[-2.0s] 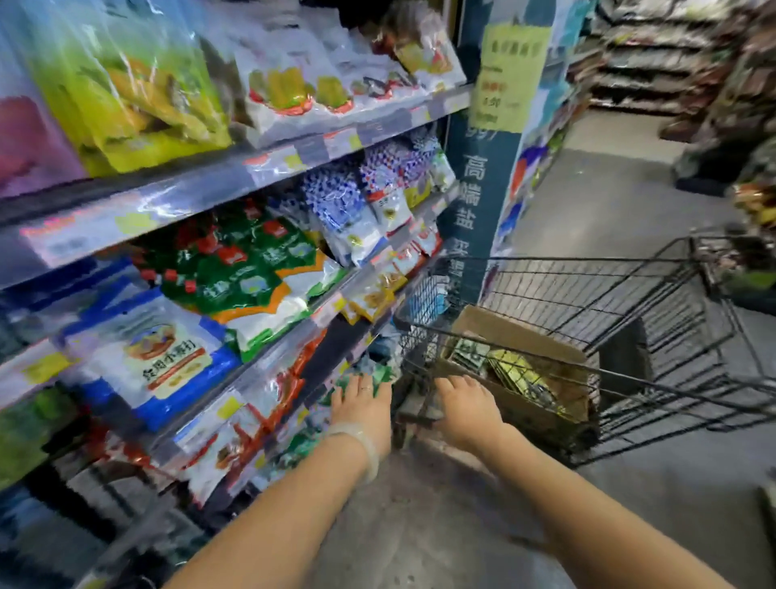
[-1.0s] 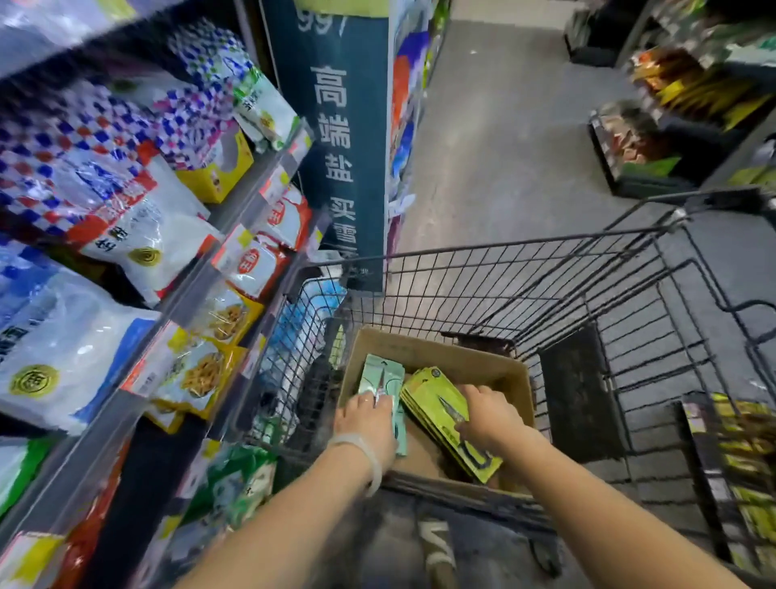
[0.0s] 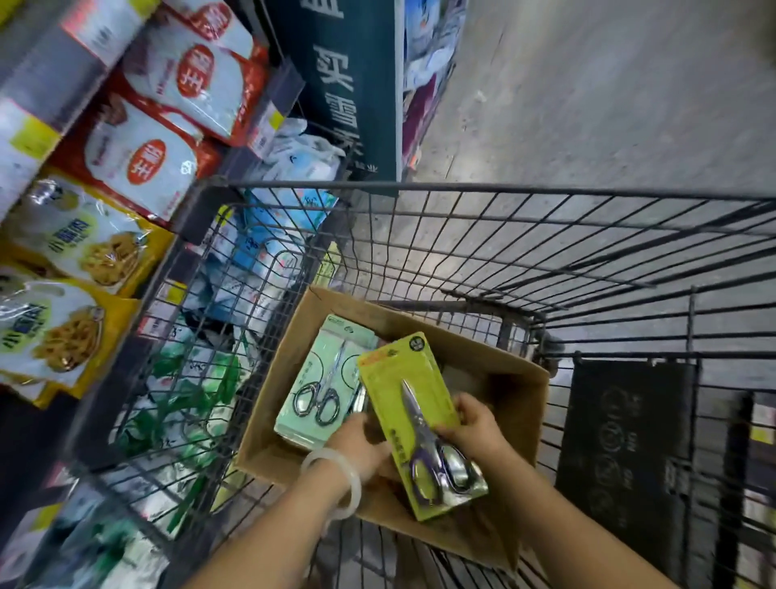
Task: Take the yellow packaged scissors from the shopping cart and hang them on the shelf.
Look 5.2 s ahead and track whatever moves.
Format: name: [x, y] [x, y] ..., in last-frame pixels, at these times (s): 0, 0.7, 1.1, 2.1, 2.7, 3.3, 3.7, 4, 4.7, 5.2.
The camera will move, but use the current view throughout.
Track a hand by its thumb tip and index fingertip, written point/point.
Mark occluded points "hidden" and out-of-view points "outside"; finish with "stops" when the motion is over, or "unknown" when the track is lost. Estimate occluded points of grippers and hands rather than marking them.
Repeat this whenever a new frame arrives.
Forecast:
yellow packaged scissors: [422, 425] [344, 402] [314, 381] hidden hidden hidden hidden hidden hidden hidden
yellow packaged scissors: hidden [425, 423] [410, 408] hidden hidden hidden hidden hidden hidden hidden
left hand: [394, 440]/[368, 416] [331, 399]/[328, 403] [302, 384]/[298, 387] unknown
right hand: [432, 427]/[442, 414] [428, 438]/[450, 402] [419, 430]/[428, 400] unknown

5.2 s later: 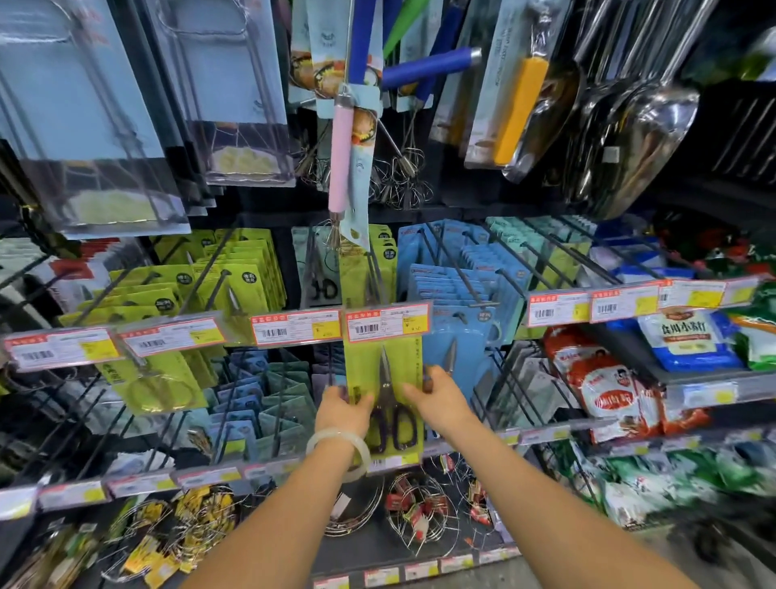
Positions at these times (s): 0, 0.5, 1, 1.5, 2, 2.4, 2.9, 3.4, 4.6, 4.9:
yellow packaged scissors: [384, 389] [371, 278] stops
left hand: [370, 391]/[352, 395] [502, 448]/[497, 392] outside outside outside outside outside outside outside outside
right hand: [401, 383]/[414, 371] [535, 452]/[545, 421] outside outside outside outside outside outside outside outside

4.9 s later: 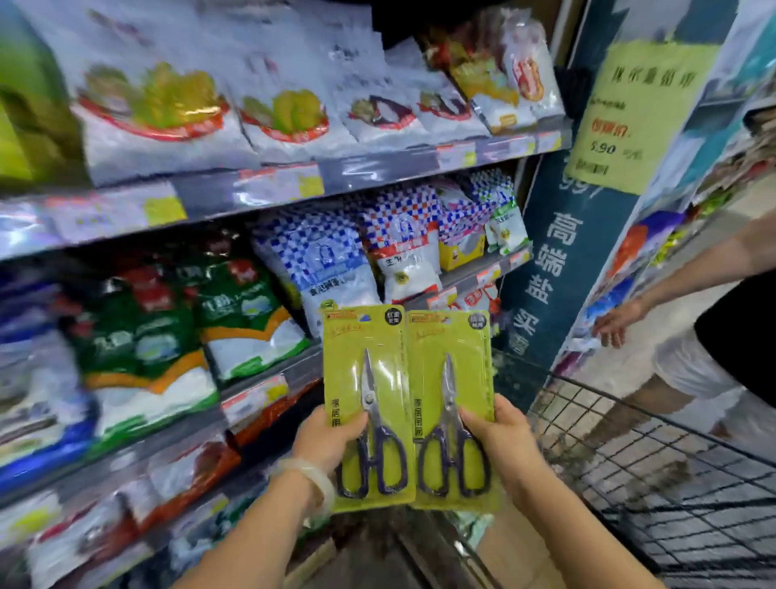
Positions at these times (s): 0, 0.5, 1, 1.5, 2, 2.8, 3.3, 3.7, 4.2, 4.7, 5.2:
yellow packaged scissors: [367, 407] outside hidden hidden hidden hidden hidden hidden hidden hidden hidden
yellow packaged scissors: [451, 409] outside hidden hidden hidden hidden hidden hidden hidden hidden hidden
left hand: [367, 413]/[365, 408] outside unknown
right hand: [455, 414]/[455, 400] outside unknown

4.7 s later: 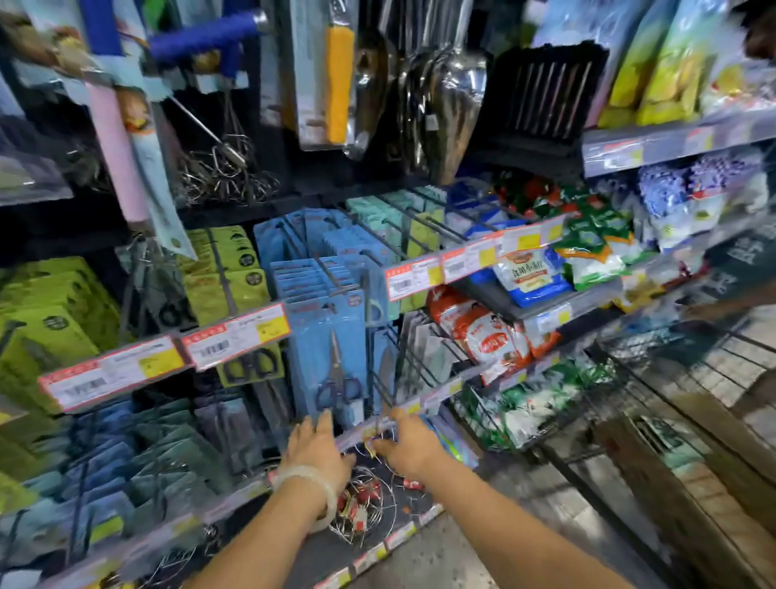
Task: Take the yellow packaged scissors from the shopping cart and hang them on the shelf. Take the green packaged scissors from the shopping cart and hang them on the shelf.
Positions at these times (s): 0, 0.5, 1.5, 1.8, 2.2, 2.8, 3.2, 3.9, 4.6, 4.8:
green packaged scissors: [667, 443] [667, 443] [667, 443] [667, 443] [667, 443] [687, 451] [688, 400] [660, 396] [687, 365] [653, 361]
green packaged scissors: hidden hidden hidden hidden hidden [688, 406] [688, 406] [695, 432] outside [764, 352]
left hand: [354, 445]/[322, 403] [587, 476]/[582, 419] [756, 427]/[747, 393] [713, 400]/[707, 385] [687, 410]/[678, 405] [692, 408]/[680, 403] [707, 385]/[689, 382] [674, 370]/[647, 368] [707, 342]/[672, 346] [674, 345]/[643, 350]
right hand: [376, 435]/[388, 416] [598, 494]/[612, 474] outside [761, 430]/[763, 434] [697, 437]/[704, 448] [691, 443]/[704, 457] [701, 404]/[712, 410] [681, 441]/[692, 449] [767, 390]/[762, 372] [742, 381]/[741, 357]

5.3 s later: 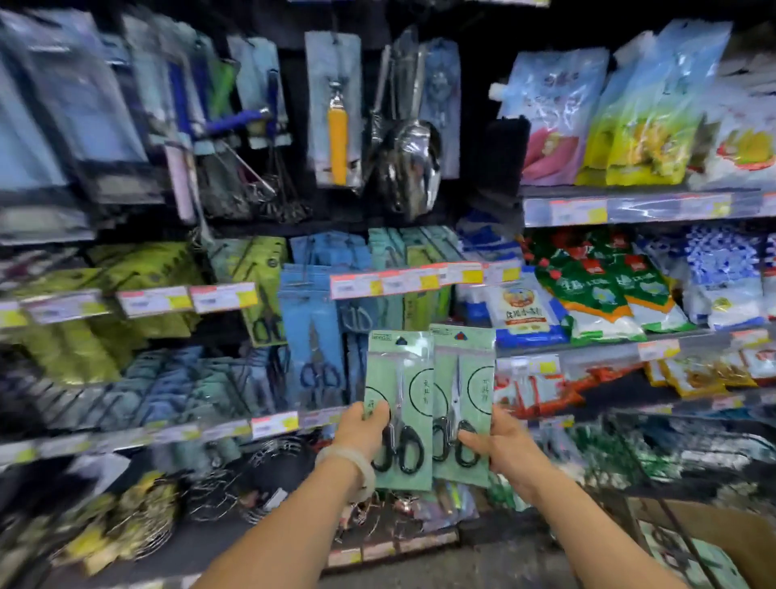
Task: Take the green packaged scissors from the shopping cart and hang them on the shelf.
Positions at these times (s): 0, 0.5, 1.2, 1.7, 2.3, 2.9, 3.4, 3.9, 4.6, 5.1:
green packaged scissors: [399, 409] outside [50, 433] [109, 405] [136, 398] [166, 350] [168, 357] [174, 347] [186, 317] hidden
green packaged scissors: [461, 404] [92, 501] [168, 383] [185, 358] [186, 284] [186, 284] [186, 284] [186, 284] hidden hidden
left hand: [382, 399]/[380, 408] outside [4, 427]/[10, 426] [81, 399]/[91, 406] [118, 391]/[125, 395] [151, 348]/[146, 354] [157, 355]/[144, 359] [159, 342]/[162, 348] [243, 411]/[258, 374] [447, 472]/[467, 427]
right hand: [457, 438]/[455, 411] [67, 547]/[84, 509] [151, 398]/[178, 387] [177, 374]/[186, 363] [137, 379]/[145, 390] [172, 343]/[168, 338] [179, 353]/[177, 351] [186, 340]/[184, 350] [267, 408]/[292, 389] [484, 503]/[512, 474]

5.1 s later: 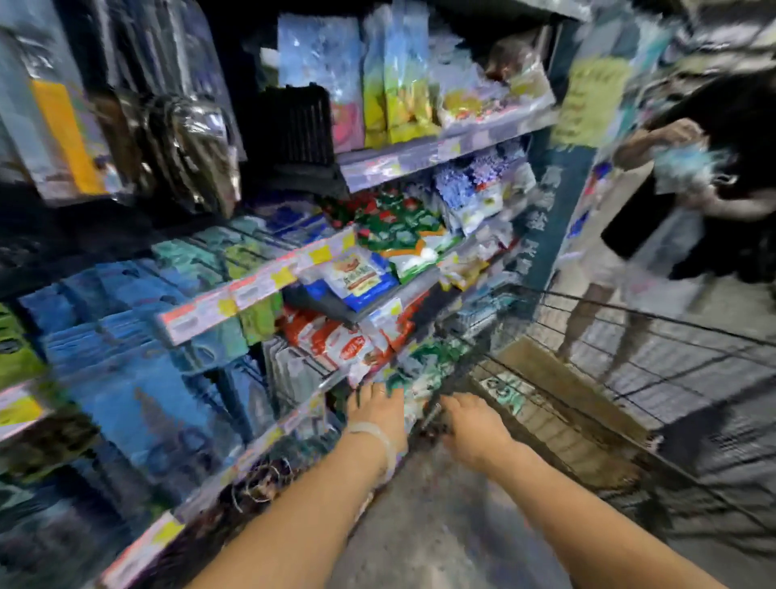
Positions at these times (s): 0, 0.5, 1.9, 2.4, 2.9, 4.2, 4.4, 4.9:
green packaged scissors: [503, 391] [503, 391] [523, 376] [527, 369] [500, 341] [491, 301] [451, 331] [240, 461]
green packaged scissors: hidden hidden hidden hidden [516, 383] [525, 302] [482, 316] [295, 423]
left hand: [401, 431]/[393, 384] [513, 384]/[516, 353] [514, 359]/[512, 356] [517, 358]/[510, 352] [492, 337]/[492, 337] [475, 302]/[481, 310] [437, 325]/[430, 335] [214, 466]/[202, 471]
right hand: [437, 433]/[440, 397] [556, 401]/[560, 383] [519, 384]/[522, 392] [518, 376]/[525, 376] [512, 383]/[518, 389] [523, 307]/[521, 307] [483, 322]/[480, 318] [288, 431]/[290, 416]

